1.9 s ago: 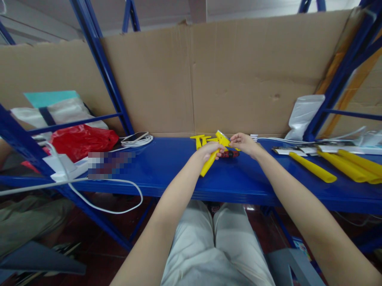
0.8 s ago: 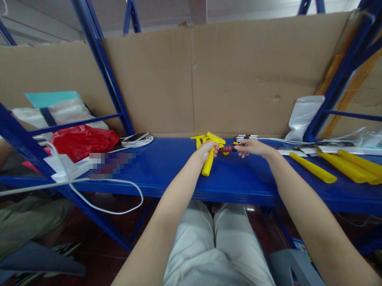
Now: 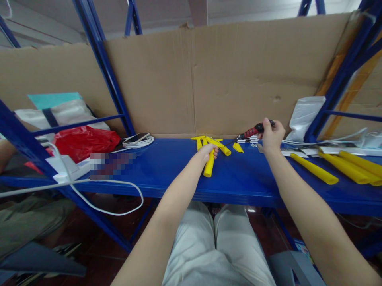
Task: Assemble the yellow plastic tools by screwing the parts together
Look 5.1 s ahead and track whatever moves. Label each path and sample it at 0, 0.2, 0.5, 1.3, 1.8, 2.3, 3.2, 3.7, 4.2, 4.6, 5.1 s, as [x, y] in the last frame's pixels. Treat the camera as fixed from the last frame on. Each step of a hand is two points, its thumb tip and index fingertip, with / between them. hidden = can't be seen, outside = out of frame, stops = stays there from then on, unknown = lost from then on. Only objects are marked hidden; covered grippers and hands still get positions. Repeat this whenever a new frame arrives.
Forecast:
right hand: [266, 116]/[262, 121] [265, 116]/[261, 120] [265, 117]/[260, 119] [261, 118]/[259, 118] [260, 117]/[258, 119] [259, 119]/[256, 117] [255, 121]/[263, 125] [254, 124]/[254, 128] [253, 126]/[254, 128] [253, 122]/[256, 129] [261, 115]/[256, 125]

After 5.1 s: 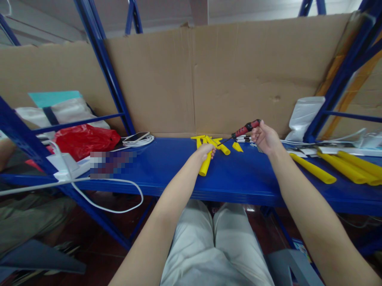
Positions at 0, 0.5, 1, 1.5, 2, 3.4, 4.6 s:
right hand: [260, 115]/[256, 125] [258, 118]/[261, 129] [257, 118]/[259, 127] [257, 118]/[257, 125] [254, 120]/[259, 127] [257, 119]/[259, 128] [258, 117]/[257, 127]

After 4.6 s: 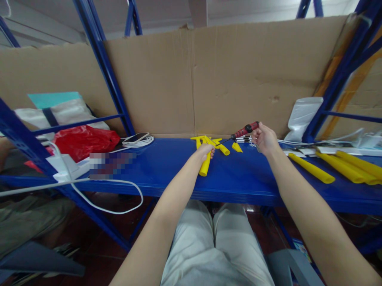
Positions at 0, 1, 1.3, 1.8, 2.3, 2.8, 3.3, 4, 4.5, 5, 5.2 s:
red and black screwdriver: [242, 132] [243, 133] [244, 134] [245, 135] [248, 137] [240, 141] [225, 149] [221, 154] stops
right hand: [257, 118]/[257, 128] [254, 120]/[258, 128] [253, 121]/[258, 130] [257, 119]/[264, 130] [261, 120]/[268, 131] [247, 127]/[255, 133] [232, 146]/[237, 149] [226, 156]/[233, 155] [242, 146]/[242, 147] [258, 148]/[256, 145] [256, 147]/[252, 145]

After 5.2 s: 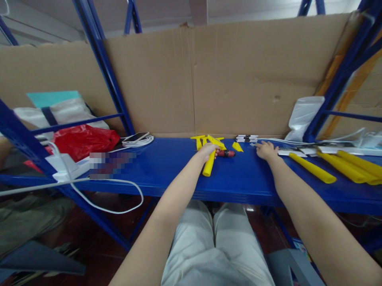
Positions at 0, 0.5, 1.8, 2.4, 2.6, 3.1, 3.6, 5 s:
yellow T-shaped plastic tool: [211, 157] [212, 158] [219, 156] stops
left hand: [219, 149]/[221, 147] [221, 149]/[222, 147] [223, 152]/[227, 140] [225, 152]/[232, 141] [225, 152]/[232, 141] [224, 150]/[230, 139] [223, 150]/[230, 140] [219, 155]/[227, 141]
right hand: [257, 147]/[253, 145] [253, 145]/[252, 145] [246, 145]/[246, 147] [233, 144]/[234, 145] [234, 143]/[235, 145] [232, 142]/[235, 140] [231, 140]/[235, 143] [257, 148]/[253, 145]

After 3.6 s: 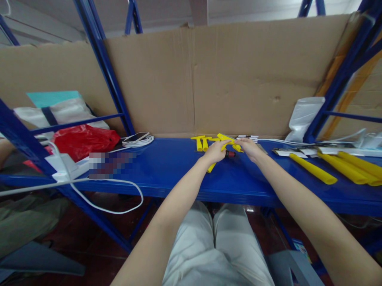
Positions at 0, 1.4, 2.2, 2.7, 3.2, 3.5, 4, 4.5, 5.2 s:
left hand: [223, 150]/[231, 141] [219, 155]/[227, 141] [219, 156]/[228, 142] [220, 156]/[228, 143] [220, 156]/[228, 143] [220, 156]/[228, 142] [222, 154]/[230, 138] [230, 155]/[231, 135] [231, 156]/[233, 138]
right hand: [231, 141]/[235, 144] [258, 148]/[253, 145] [256, 148]/[253, 147] [257, 149]/[256, 148] [255, 149]/[254, 150] [255, 150]/[252, 150] [253, 147]/[249, 146] [236, 139]/[240, 137] [233, 139]/[237, 138]

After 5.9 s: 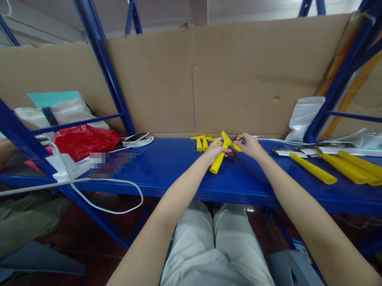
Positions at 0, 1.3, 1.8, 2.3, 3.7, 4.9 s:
yellow T-shaped plastic tool: [221, 155] [214, 150] [217, 153] stops
red and black screwdriver: [227, 154] [233, 141] [257, 134] [258, 130] [254, 129] [249, 131]
left hand: [229, 151]/[225, 136] [219, 144]/[212, 132] [224, 149]/[220, 138] [224, 152]/[220, 140] [226, 152]/[222, 140] [223, 151]/[218, 139]
right hand: [234, 142]/[236, 141] [241, 131]/[247, 133] [271, 116]/[277, 125] [276, 117]/[278, 125] [271, 116]/[274, 122] [263, 122]/[267, 123]

